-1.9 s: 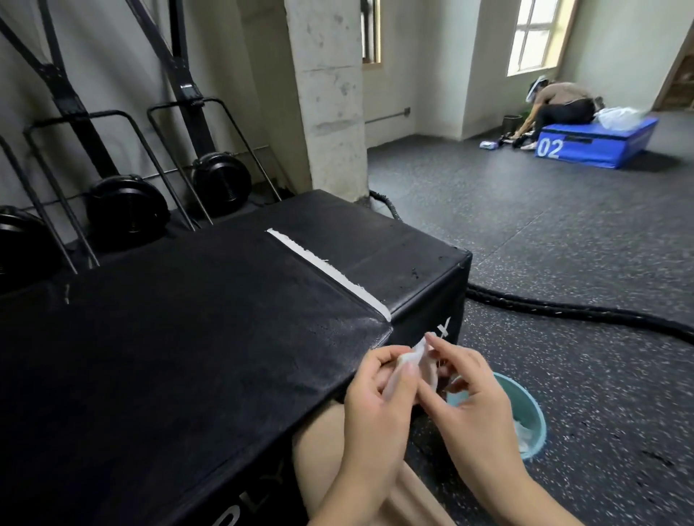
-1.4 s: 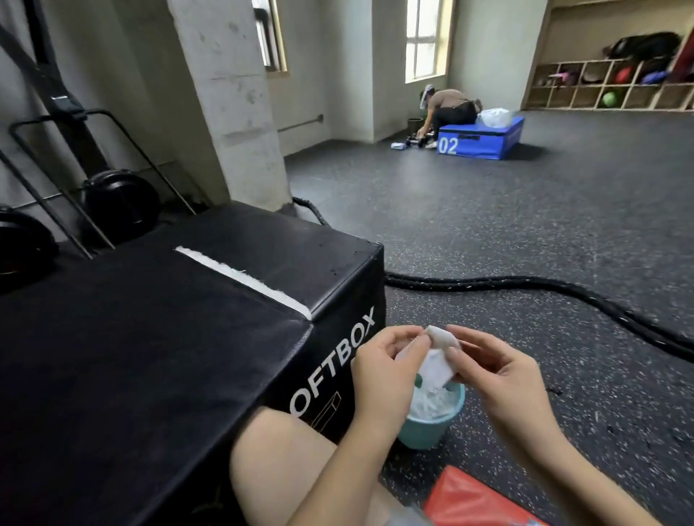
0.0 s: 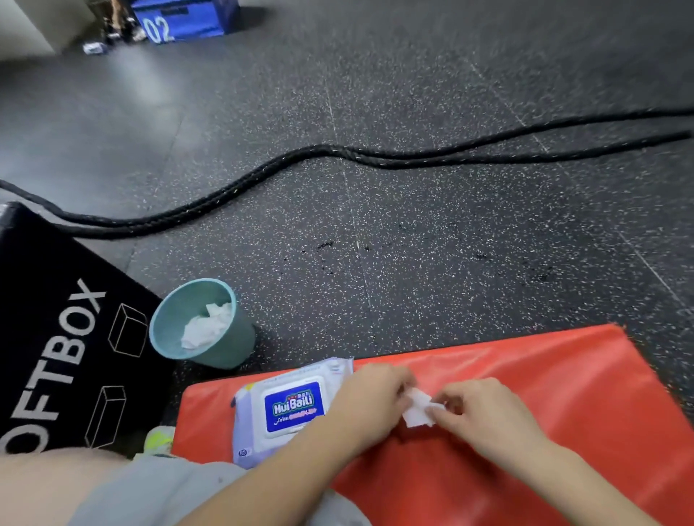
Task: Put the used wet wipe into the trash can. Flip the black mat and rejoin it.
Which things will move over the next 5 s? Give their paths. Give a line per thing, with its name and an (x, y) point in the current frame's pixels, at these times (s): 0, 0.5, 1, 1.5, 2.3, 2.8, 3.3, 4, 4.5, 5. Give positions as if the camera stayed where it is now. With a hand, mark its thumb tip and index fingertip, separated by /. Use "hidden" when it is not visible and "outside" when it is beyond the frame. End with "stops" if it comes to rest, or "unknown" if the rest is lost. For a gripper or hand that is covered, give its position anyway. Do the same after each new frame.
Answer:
white wet wipe: (420, 410) (412, 426) hidden hidden hidden hidden hidden hidden hidden hidden
left hand: (408, 395)/(415, 384) (388, 384)/(393, 371) outside outside outside outside outside unknown
right hand: (423, 407)/(427, 403) (395, 389)/(407, 386) outside/(25, 394) outside outside outside outside unknown

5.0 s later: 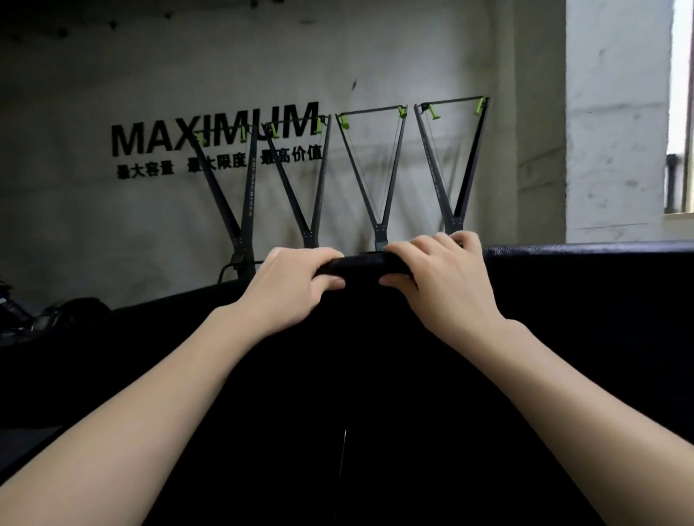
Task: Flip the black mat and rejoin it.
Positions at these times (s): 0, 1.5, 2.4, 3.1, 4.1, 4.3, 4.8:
black padded mat: (347, 358) (337, 305) (353, 315) (361, 346) (361, 377) (364, 395) (373, 432)
left hand: (341, 276)/(345, 260) (373, 339)/(367, 312) (386, 457)/(393, 406) (395, 453)/(406, 412) (409, 463)/(437, 444) (436, 487)/(461, 472) unknown
right hand: (385, 273)/(395, 252) (370, 238)/(393, 200) (373, 245)/(395, 211) (386, 288)/(389, 273) (420, 345)/(407, 325) (427, 346)/(415, 328) (415, 359)/(426, 327)

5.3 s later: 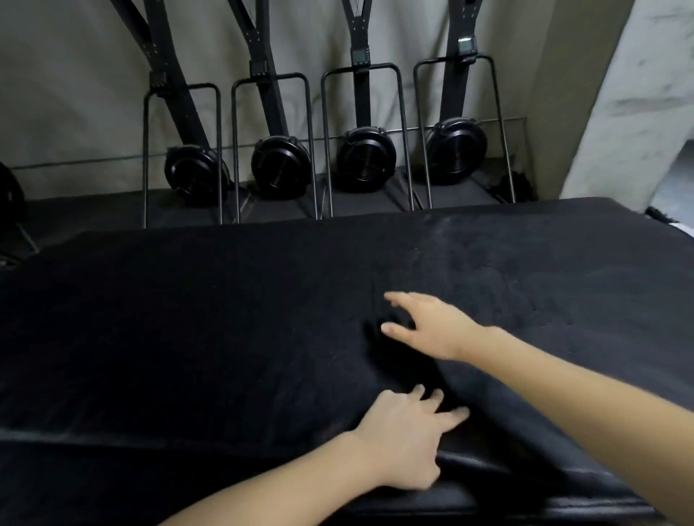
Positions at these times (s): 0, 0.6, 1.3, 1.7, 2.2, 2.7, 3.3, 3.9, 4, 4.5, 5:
black padded mat: (358, 331) (345, 333) (342, 368) (302, 366) (259, 356) (241, 368) (277, 332) (372, 358) (366, 360) (371, 336) (422, 340)
left hand: (470, 494)/(507, 440) (294, 432)/(327, 377) (314, 495)/(355, 440) (266, 516)/(285, 454) (171, 514)/(225, 448) (75, 504)/(107, 429) (127, 452)/(149, 382) (253, 484)/(286, 423) (203, 501)/(245, 431) (127, 505)/(172, 409) (274, 462)/(308, 405)
right hand: (384, 323)/(388, 290) (381, 472)/(378, 417) outside/(451, 465) outside/(305, 460) (319, 507)/(306, 444) (358, 504)/(313, 427) (439, 416)/(371, 356) (451, 522)/(436, 446) outside/(366, 452) (399, 455)/(353, 388) (575, 502)/(493, 411)

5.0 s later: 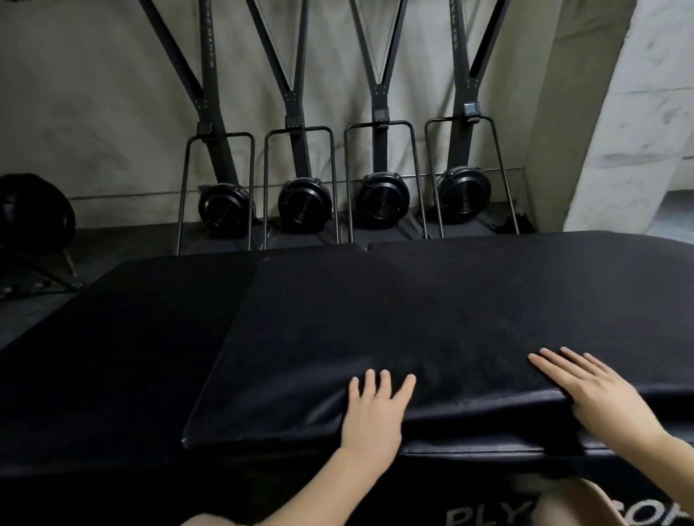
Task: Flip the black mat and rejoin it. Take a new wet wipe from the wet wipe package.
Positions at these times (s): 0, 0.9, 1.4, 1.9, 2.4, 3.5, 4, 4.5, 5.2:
black padded mat: (488, 320) (518, 340) outside stops
left hand: (381, 411)/(407, 365) (477, 418)/(476, 396) outside unknown
right hand: (620, 437)/(546, 378) (494, 442)/(486, 429) outside unknown

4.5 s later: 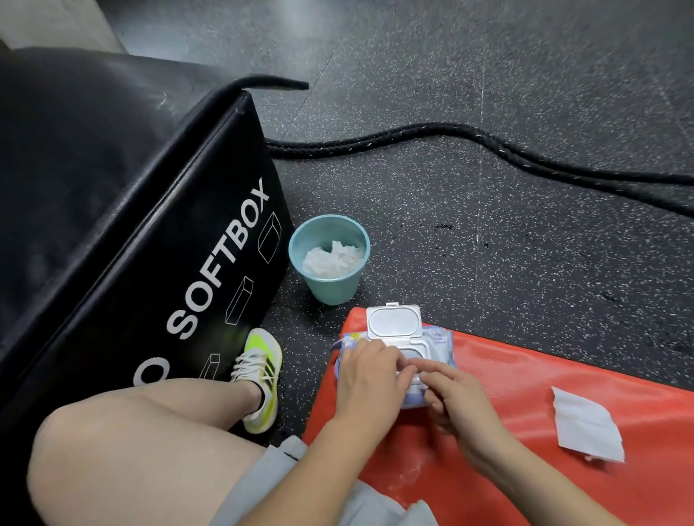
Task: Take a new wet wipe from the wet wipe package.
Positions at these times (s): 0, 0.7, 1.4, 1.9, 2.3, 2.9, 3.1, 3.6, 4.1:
white wet wipe: hidden hidden hidden hidden (406, 361) (426, 307) (441, 271) (410, 271) (429, 253)
left hand: (412, 372)/(400, 374) (398, 362)/(392, 371) (375, 363)/(371, 361) (386, 379)/(381, 349) (393, 376)/(379, 344) (390, 380)/(392, 354) (394, 383)/(401, 360) (408, 401)/(408, 361) (386, 323)/(363, 296)
right hand: (423, 379)/(404, 367) (425, 360)/(410, 363) (398, 357)/(404, 362) (395, 363)/(401, 361) (417, 342)/(420, 348) (457, 251)/(462, 261) (462, 239)/(465, 242) (436, 239)/(437, 242) (458, 220)/(458, 220)

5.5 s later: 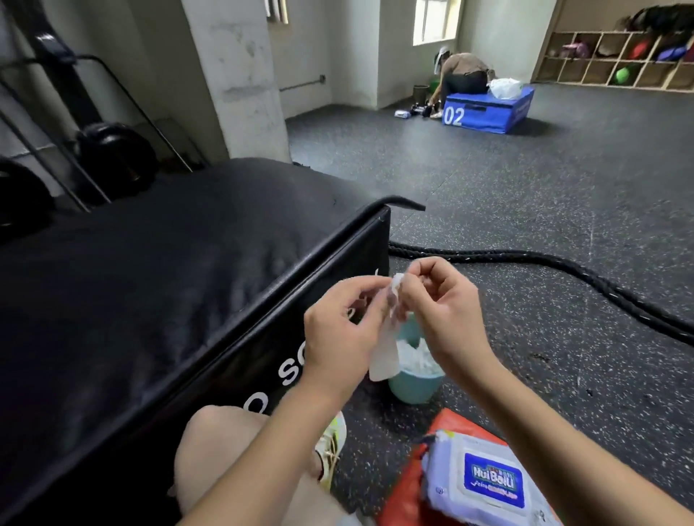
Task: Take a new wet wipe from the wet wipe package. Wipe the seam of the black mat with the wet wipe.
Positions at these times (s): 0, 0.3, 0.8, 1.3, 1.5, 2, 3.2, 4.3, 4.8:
white wet wipe: (387, 331) (193, 329) outside outside outside outside outside outside outside
left hand: (386, 291)/(389, 280) (200, 233)/(205, 240) outside outside outside outside outside outside outside
right hand: (401, 277)/(405, 285) (175, 286)/(207, 243) outside outside outside outside outside outside outside

